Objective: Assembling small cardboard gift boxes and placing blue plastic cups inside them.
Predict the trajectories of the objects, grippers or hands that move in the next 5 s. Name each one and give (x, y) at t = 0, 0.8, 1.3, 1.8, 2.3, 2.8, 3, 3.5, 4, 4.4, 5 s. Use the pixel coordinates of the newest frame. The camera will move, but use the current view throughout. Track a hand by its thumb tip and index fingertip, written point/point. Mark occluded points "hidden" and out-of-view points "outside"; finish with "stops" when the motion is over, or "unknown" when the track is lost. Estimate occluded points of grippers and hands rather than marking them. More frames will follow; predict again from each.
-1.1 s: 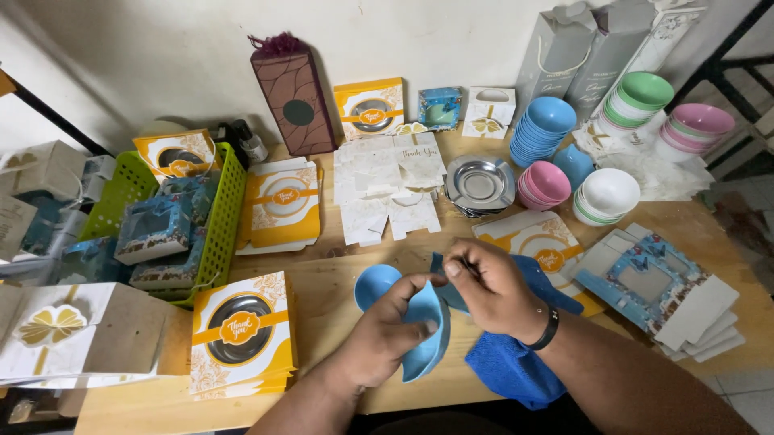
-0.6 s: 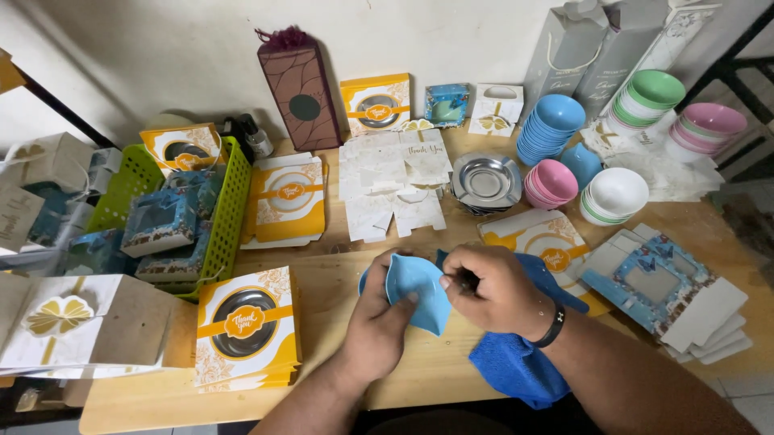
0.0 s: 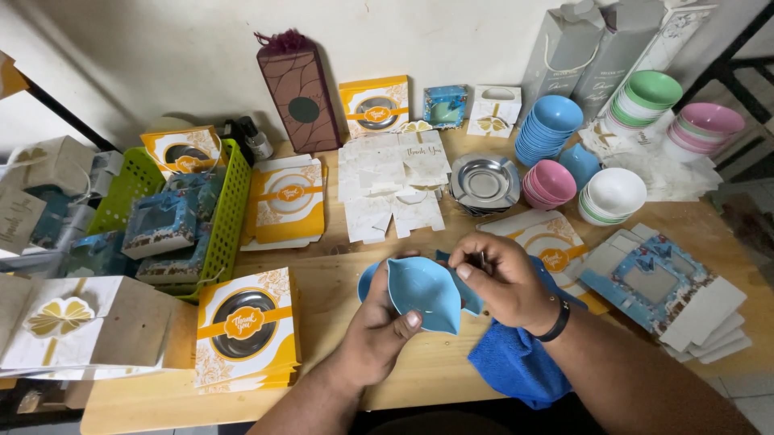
blue leaf-shaped plastic dish: (424, 292) (413, 298) (414, 301) (419, 303) (416, 280) (405, 276) (406, 277) (403, 286) (418, 421) (404, 414) (401, 337)
small dark metal scraping tool: (475, 260) (447, 285) (448, 285) hidden hidden hidden hidden hidden outside outside (435, 372)
left hand: (418, 314)/(417, 257) (417, 291)/(419, 267) (421, 297)/(427, 271) (423, 303)/(432, 272) (390, 282)/(406, 246) (397, 306)/(391, 244) (413, 311)/(392, 248) (424, 310)/(380, 255) (393, 403)/(463, 395) (396, 432)/(407, 366) (385, 344)/(400, 318)
right hand: (457, 266)/(454, 268) (449, 296)/(419, 252) (451, 294)/(423, 258) (451, 284)/(427, 256) (439, 289)/(424, 252) (431, 312)/(425, 288) (430, 312)/(408, 267) (428, 316)/(417, 301) outside outside/(460, 420) (431, 376)/(430, 355)

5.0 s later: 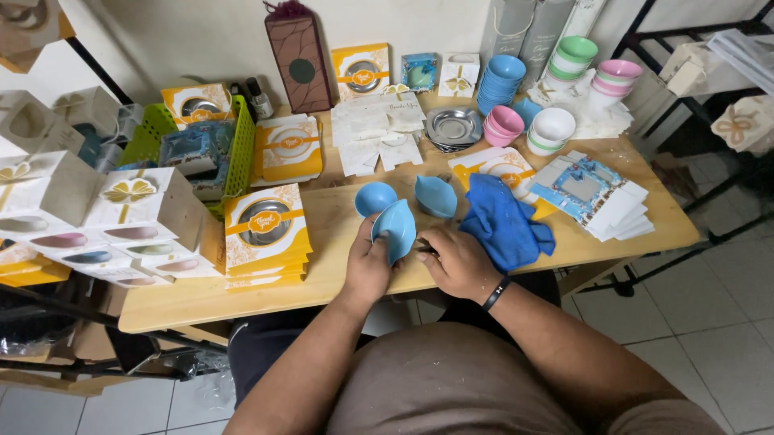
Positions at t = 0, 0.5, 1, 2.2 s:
small dark metal scraping tool: (422, 245) (424, 242) (426, 249) (439, 248)
left hand: (382, 234)/(393, 216) (385, 234)/(396, 219) (390, 234)/(395, 214) (408, 237)/(413, 226)
right hand: (419, 247)/(418, 235) (419, 245)/(423, 236) (416, 259)/(421, 241) (424, 245)/(441, 254)

